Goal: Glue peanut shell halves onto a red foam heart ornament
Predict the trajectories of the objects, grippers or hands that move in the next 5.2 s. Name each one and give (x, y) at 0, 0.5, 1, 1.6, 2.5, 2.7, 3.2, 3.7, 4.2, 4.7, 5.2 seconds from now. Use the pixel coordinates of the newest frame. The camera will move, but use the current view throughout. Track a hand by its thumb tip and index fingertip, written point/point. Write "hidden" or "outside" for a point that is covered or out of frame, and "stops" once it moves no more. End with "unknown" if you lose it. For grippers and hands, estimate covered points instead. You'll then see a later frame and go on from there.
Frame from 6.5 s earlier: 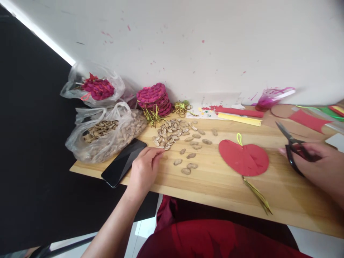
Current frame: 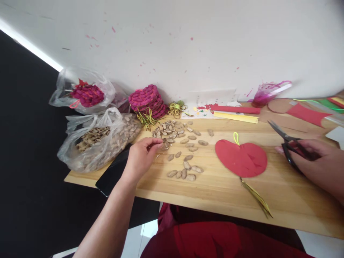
peanut shell half: (164, 145) (175, 145) (178, 142) (175, 159) (171, 161) (168, 160) (167, 160) (165, 155) (165, 158) (165, 160) (161, 154)
left hand: (161, 143)/(162, 141) (174, 143)/(178, 142) (178, 144)/(177, 141) (176, 159)/(172, 155) (170, 161)/(167, 159) (168, 160)/(165, 159) (165, 160)/(164, 160) (162, 158)/(162, 155) (162, 160)/(162, 156) (162, 161)/(160, 159) (159, 156)/(158, 152)

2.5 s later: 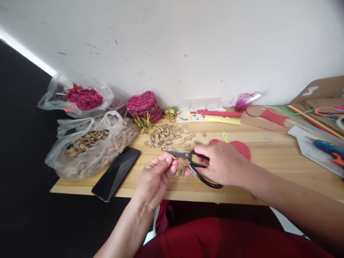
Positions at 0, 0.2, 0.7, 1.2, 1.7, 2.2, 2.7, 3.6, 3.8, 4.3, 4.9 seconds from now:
peanut shell half: (174, 158) (171, 157) (169, 158) (166, 155) (167, 157) (167, 159) (163, 153) stops
left hand: (173, 157)/(170, 157) (171, 157)/(168, 157) (167, 158)/(166, 158) (163, 158)/(163, 154) (164, 159)/(164, 155) (164, 160)/(163, 158) (161, 155)/(160, 151) (166, 156)/(162, 155) stops
right hand: (189, 169)/(206, 163) (187, 167)/(202, 160) (185, 167)/(200, 160) (184, 159)/(199, 154) (184, 164)/(196, 158) (183, 167)/(201, 159) (183, 164)/(197, 159) (179, 169)/(196, 164) stops

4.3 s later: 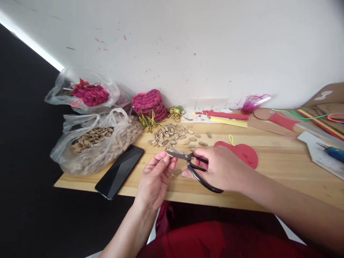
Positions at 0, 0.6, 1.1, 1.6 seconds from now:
peanut shell half: (170, 154) (170, 155) (167, 157) (162, 165)
left hand: (170, 158)/(165, 155) (169, 158)/(166, 156) (168, 158)/(164, 155) (160, 158)/(162, 156)
right hand: (185, 172)/(202, 167) (183, 170)/(201, 166) (190, 170)/(210, 169) (204, 171)/(223, 173)

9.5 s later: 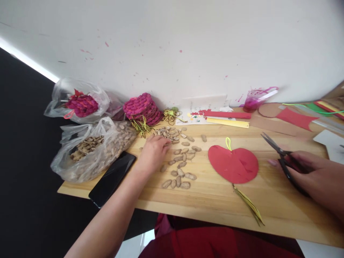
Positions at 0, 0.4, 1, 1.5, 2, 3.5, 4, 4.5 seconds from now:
left hand: (166, 145)/(170, 144) (172, 147)/(174, 147) (174, 139)/(176, 139) (173, 134)/(177, 136) (177, 138)/(178, 140) (169, 132)/(171, 133) (160, 133)/(165, 131) (166, 135)/(167, 131)

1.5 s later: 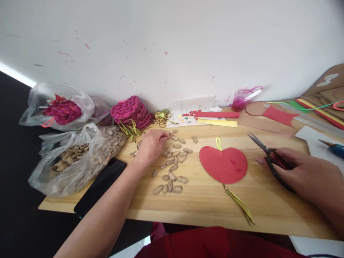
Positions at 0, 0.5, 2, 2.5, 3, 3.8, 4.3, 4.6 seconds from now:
peanut shell half: hidden hidden hidden hidden hidden (174, 131) (175, 124) (182, 135)
left hand: (164, 137)/(168, 138) (168, 141)/(170, 143) (160, 135)/(161, 136) (151, 137)/(157, 135) (157, 138)/(158, 134) (172, 133)/(173, 133) (170, 127)/(171, 127) (157, 142)/(160, 141)

